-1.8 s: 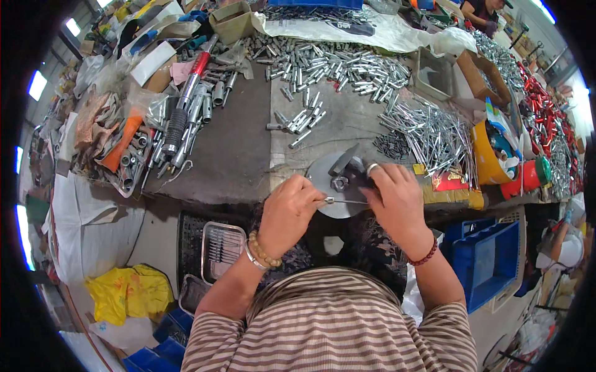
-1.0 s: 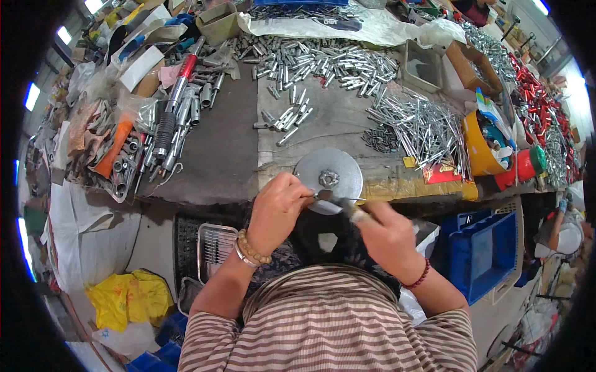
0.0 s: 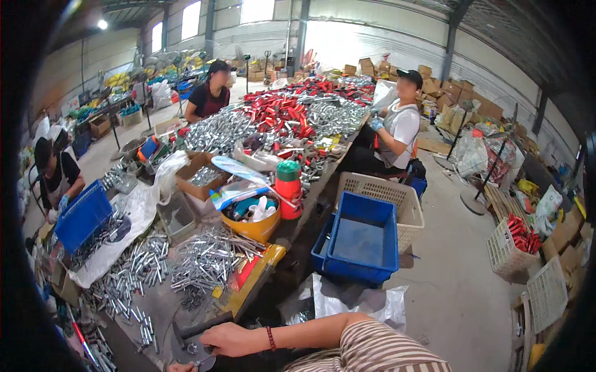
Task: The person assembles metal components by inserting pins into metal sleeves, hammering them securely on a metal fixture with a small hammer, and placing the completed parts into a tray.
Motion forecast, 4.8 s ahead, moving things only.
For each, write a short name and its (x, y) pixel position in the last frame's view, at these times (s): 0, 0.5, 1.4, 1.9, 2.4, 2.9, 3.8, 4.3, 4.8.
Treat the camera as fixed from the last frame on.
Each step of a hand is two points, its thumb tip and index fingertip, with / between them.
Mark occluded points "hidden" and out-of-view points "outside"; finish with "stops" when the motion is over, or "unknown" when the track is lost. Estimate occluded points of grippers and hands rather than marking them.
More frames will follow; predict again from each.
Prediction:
metal sleeve with attached rod: hidden hidden (204, 360) (205, 360) (215, 369) outside hidden hidden hidden
left hand: (192, 368)/(190, 367) (191, 368)/(189, 367) (197, 369)/(194, 367) (196, 365)/(183, 354) outside/(194, 367) outside outside (160, 358)/(153, 354) (159, 348)/(149, 341)
right hand: (216, 353)/(210, 343) (215, 354)/(208, 343) (220, 354)/(215, 344) (232, 363)/(234, 356) outside outside outside outside (241, 277)/(237, 276)

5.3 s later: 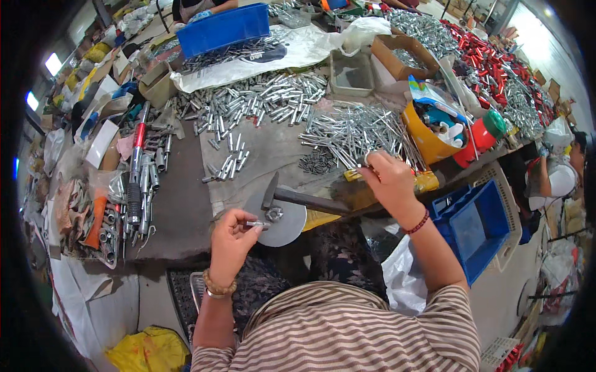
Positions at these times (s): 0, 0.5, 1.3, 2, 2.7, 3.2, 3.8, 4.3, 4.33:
silver metal sleeve: (256, 224) (267, 225) (265, 230) (267, 233) (268, 232) (268, 228) hidden hidden hidden
thin silver metal rod: (358, 173) (286, 217) (281, 227) (291, 229) (286, 230) (287, 226) hidden hidden hidden
left hand: (258, 228)/(254, 218) (256, 231)/(254, 223) (263, 237)/(260, 227) (262, 237)/(260, 232) (263, 239)/(261, 235) (267, 233)/(263, 230) (258, 238)/(259, 231) (264, 233)/(259, 229) (264, 234)/(259, 230)
right hand: (361, 171)/(368, 168) (303, 219)/(306, 216) (293, 228)/(291, 223) (310, 210)/(311, 204) (318, 179)/(318, 176) (320, 176)/(320, 170) (275, 230)/(267, 220) (268, 235)/(261, 224) (268, 235)/(261, 224)

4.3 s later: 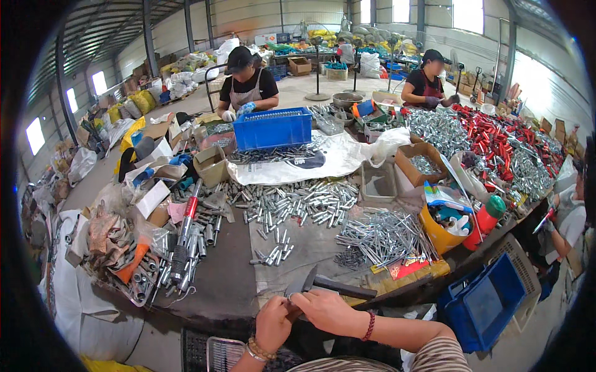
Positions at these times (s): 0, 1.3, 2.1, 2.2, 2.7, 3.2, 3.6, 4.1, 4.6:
small dark-handled hammer: (333, 286) (333, 286) (318, 294) (313, 302) (317, 288) (330, 285) stops
thin silver metal rod: hidden hidden (325, 306) (325, 305) (325, 303) (318, 306) (320, 306) (316, 307) (318, 330)
left hand: (298, 312)/(294, 308) (295, 311)/(289, 308) (299, 311)/(298, 307) (300, 312)/(298, 307) (303, 311)/(302, 306) (194, 301)/(213, 309) unknown
right hand: (303, 312)/(300, 302) (305, 314)/(298, 302) (347, 306)/(344, 298) (346, 313)/(338, 308) (343, 298)/(340, 291) (336, 313)/(335, 311) (340, 311)/(338, 309) (342, 317)/(335, 311) (327, 345)/(332, 337)

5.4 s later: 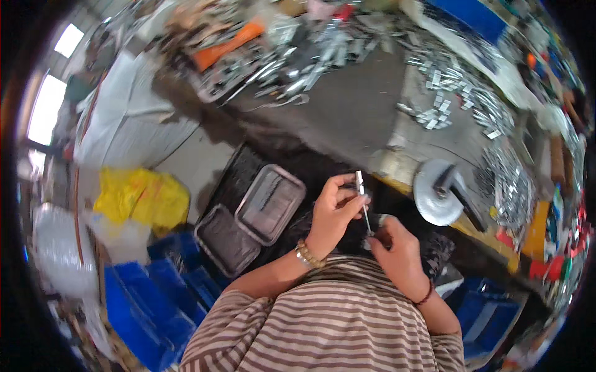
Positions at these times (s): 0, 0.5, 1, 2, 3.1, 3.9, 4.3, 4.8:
silver metal sleeve: (359, 182) (256, 216) hidden hidden hidden hidden hidden hidden
silver metal sleeve: hidden hidden hidden (395, 121) (412, 190) (414, 195) stops
thin silver metal rod: hidden hidden hidden hidden (441, 201) (432, 208) stops
left hand: (360, 197)/(352, 180) (265, 217)/(256, 214) (268, 207)/(259, 205) (385, 123)/(393, 109) (411, 195)/(415, 188) (408, 198)/(412, 190) stops
right hand: (372, 241)/(380, 226) (378, 244)/(384, 233) (380, 246)/(385, 237) (448, 252)/(455, 248) (444, 212)/(448, 206) (442, 221)/(448, 220) (442, 220)/(444, 215) (482, 208)/(488, 207)

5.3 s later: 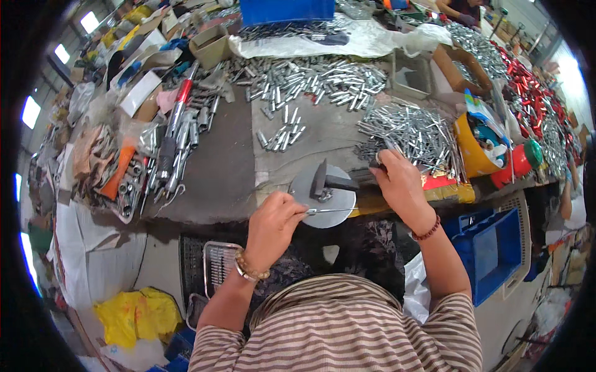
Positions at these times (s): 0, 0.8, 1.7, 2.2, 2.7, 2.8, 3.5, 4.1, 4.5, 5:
silver metal sleeve: (310, 212) (312, 211) (312, 210) (312, 210) (310, 212) (311, 211) (253, 235) (229, 286) hidden hidden
thin silver metal rod: (335, 210) hidden (338, 210) (332, 208) (327, 231) (325, 235) (272, 258) hidden hidden hidden
left hand: (301, 215)/(301, 209) (304, 214)/(304, 209) (303, 214)/(303, 209) (303, 214)/(303, 208) (298, 217)/(298, 203) (300, 225)/(296, 207) (261, 245)/(246, 232) (235, 285)/(230, 283) (212, 273)/(212, 273) (281, 141)/(269, 127)
right hand: (375, 170)/(380, 163) (323, 206)/(323, 190) (363, 205)/(364, 191) (357, 217)/(351, 205) (336, 246)/(344, 234) (333, 250)/(341, 240) (312, 261)/(312, 251) (312, 259)/(306, 251) (311, 263)/(312, 257) (311, 263)/(315, 255)

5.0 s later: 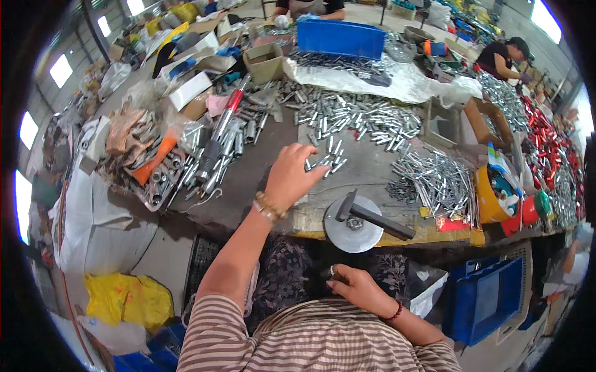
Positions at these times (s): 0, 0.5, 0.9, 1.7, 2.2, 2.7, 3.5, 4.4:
handful of silver metal sleeves: (326, 163) (319, 173) (306, 183) stops
silver metal sleeve: hidden hidden hidden (293, 205) (299, 200) (326, 230) (340, 233) (337, 235)
thin silver metal rod: hidden hidden (436, 216) hidden hidden hidden (358, 236) (354, 237)
left hand: (323, 169)/(314, 153) (318, 180)/(310, 175) (302, 195)/(296, 189) (295, 209)/(294, 200) (300, 206)/(305, 189) (321, 236)/(324, 227) (332, 242)/(336, 229) (333, 241)/(332, 232)
right hand: (329, 284)/(333, 278) (347, 280)/(351, 272) (426, 233)/(431, 232) (371, 236)/(370, 230) (360, 243)/(358, 235) (366, 244)/(364, 240) (372, 243)/(375, 240) (372, 243)/(368, 238)

